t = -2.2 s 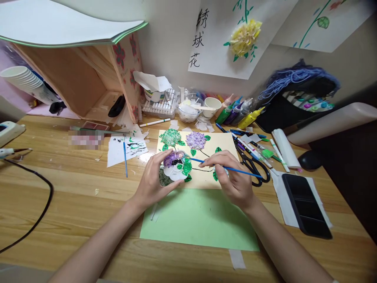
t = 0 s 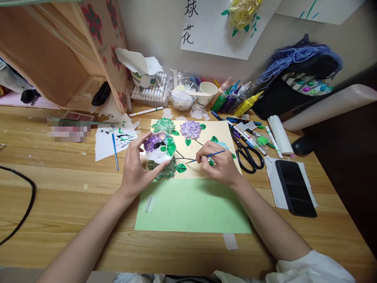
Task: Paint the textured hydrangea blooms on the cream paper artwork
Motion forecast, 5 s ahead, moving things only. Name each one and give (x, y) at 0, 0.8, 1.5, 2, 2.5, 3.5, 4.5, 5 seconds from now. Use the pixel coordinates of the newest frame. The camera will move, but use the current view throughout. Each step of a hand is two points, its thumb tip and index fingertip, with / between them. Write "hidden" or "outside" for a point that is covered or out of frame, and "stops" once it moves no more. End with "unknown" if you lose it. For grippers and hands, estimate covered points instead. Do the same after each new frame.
white flower-shaped paint palette: (160, 147) (163, 150) (169, 157) (171, 157) (182, 164) stops
thin blue paintbrush: (207, 156) (210, 156) (219, 157) (223, 156) (288, 176) (264, 176) (261, 173) (263, 172)
left hand: (166, 161)/(151, 134) (169, 164)/(155, 136) (174, 171)/(165, 142) (174, 172)/(167, 143) (183, 179)/(182, 150) (181, 177)/(181, 149) stops
right hand: (202, 157)/(199, 163) (206, 156)/(201, 163) (211, 156)/(199, 159) (220, 153)/(207, 156) (285, 171)/(273, 175) (253, 170)/(245, 174) (254, 168)/(245, 173) (256, 168)/(246, 172)

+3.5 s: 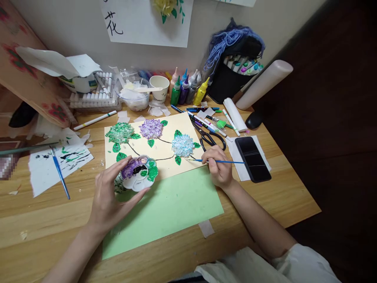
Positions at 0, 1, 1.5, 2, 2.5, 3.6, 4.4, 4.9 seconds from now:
white flower-shaped paint palette: (139, 173) (138, 173) (137, 172) (139, 172) (139, 173) (170, 166) (177, 165) (178, 166)
thin blue paintbrush: (219, 161) (217, 159) (218, 158) (219, 158) (222, 159) (240, 153) (222, 169) (234, 169)
left hand: (145, 186)/(128, 159) (144, 186)/(126, 160) (142, 186)/(125, 160) (143, 186)/(126, 160) (143, 185)/(127, 160) (175, 180)/(164, 148) (182, 177)/(175, 146) (182, 178)/(176, 148)
right hand: (209, 158)/(204, 164) (210, 156)/(204, 163) (212, 155)/(205, 162) (211, 155)/(204, 162) (213, 155)/(207, 162) (236, 151)/(230, 152) (213, 166)/(206, 168) (226, 163)/(214, 165)

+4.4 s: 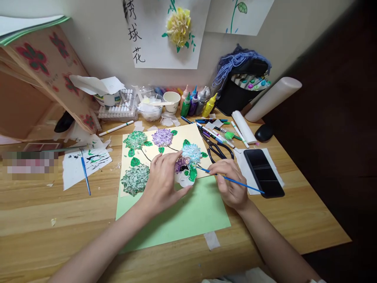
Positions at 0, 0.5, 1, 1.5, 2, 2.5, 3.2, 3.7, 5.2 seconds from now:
white flower-shaped paint palette: (184, 171) (185, 173) (176, 164) (176, 165) (179, 166) (186, 172) (184, 171) (182, 168) (179, 164)
thin blue paintbrush: (227, 178) (238, 179) (227, 168) (225, 169) (224, 168) (234, 172) (248, 161) (233, 161) (241, 159)
left hand: (189, 184)/(183, 154) (189, 185)/(184, 156) (181, 173)/(172, 147) (182, 173)/(172, 147) (184, 177)/(177, 150) (189, 182)/(184, 155) (188, 181)/(182, 154) (186, 179)/(179, 151) (183, 174)/(176, 146)
right hand: (219, 176)/(211, 176) (231, 173)/(220, 174) (221, 164)/(214, 171) (219, 165)/(213, 172) (219, 165)/(212, 172) (228, 168)/(216, 172) (243, 157)/(229, 162) (228, 157)/(220, 165) (237, 154)/(225, 161)

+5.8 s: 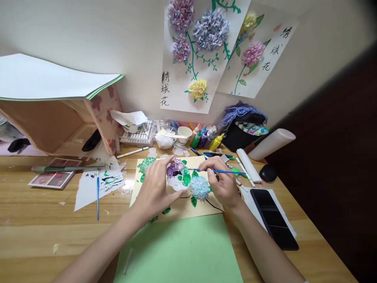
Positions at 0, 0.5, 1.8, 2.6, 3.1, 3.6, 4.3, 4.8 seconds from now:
white flower-shaped paint palette: (178, 175) (170, 168) (166, 163) (166, 164) (170, 168) (175, 172) (170, 168) (170, 168)
thin blue paintbrush: (216, 171) (223, 158) (201, 165) (201, 165) (217, 161) (212, 168) (202, 163) (201, 165)
left hand: (182, 187)/(176, 157) (175, 178)/(167, 151) (172, 174)/(162, 146) (173, 175)/(163, 147) (175, 179)/(168, 151) (179, 185)/(176, 156) (174, 178)/(169, 151) (174, 178)/(168, 150)
right hand: (209, 169)/(203, 172) (216, 157)/(208, 158) (198, 166)/(195, 170) (198, 165)/(194, 169) (210, 159)/(203, 163) (205, 165)/(197, 170) (200, 164)/(196, 166) (198, 166)/(195, 169)

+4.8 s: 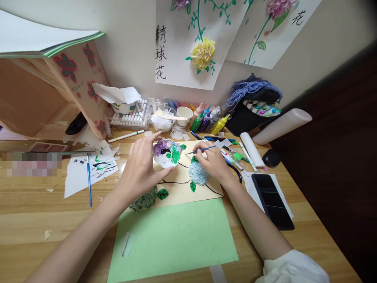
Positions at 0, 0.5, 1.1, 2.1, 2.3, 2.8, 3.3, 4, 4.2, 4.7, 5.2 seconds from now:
white flower-shaped paint palette: (166, 153) (166, 153) (166, 154) (167, 153) (167, 154) (170, 157) (170, 157) (171, 157) (171, 158) (172, 158) (159, 148)
thin blue paintbrush: (201, 149) (201, 149) (201, 149) (202, 149) (209, 147) (211, 153) (211, 151) (221, 149) (219, 149) (223, 151) (218, 150)
left hand: (172, 165)/(164, 133) (172, 165)/(164, 133) (172, 165)/(163, 133) (172, 165)/(164, 134) (172, 165)/(164, 134) (175, 168)/(169, 138) (175, 169)/(170, 139) (176, 169)/(170, 137) (177, 170)/(169, 137) (178, 171)/(170, 136) (167, 160)/(154, 128)
right hand: (198, 151)/(194, 154) (199, 150)/(195, 154) (198, 150)/(195, 154) (199, 150)/(195, 154) (205, 146)/(199, 149) (204, 151)/(195, 154) (206, 150)/(196, 152) (214, 146)/(204, 146) (214, 147)/(204, 147) (215, 149)/(205, 149) (210, 150)/(207, 157)

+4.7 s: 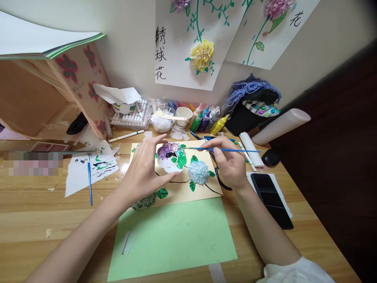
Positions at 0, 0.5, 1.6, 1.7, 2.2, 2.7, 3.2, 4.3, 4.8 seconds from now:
white flower-shaped paint palette: (171, 157) (158, 148) (158, 147) (157, 147) (158, 147) (158, 147) (159, 147) (146, 138) (87, 128)
thin blue paintbrush: (221, 150) (216, 149) (204, 157) (205, 158) (203, 161) (204, 161) (203, 163) (200, 162) (238, 144)
left hand: (177, 170)/(169, 136) (166, 159)/(154, 127) (166, 159)/(152, 127) (166, 159)/(152, 127) (166, 159)/(153, 127) (166, 160)/(154, 128) (167, 160)/(154, 128) (156, 152)/(137, 117) (116, 148)/(58, 94)
right hand: (214, 148)/(204, 148) (209, 150)/(206, 156) (198, 160)/(194, 165) (200, 161)/(196, 166) (199, 165)/(195, 169) (199, 164)/(196, 169) (199, 166)/(196, 171) (198, 165)/(195, 170) (232, 144)/(222, 140)

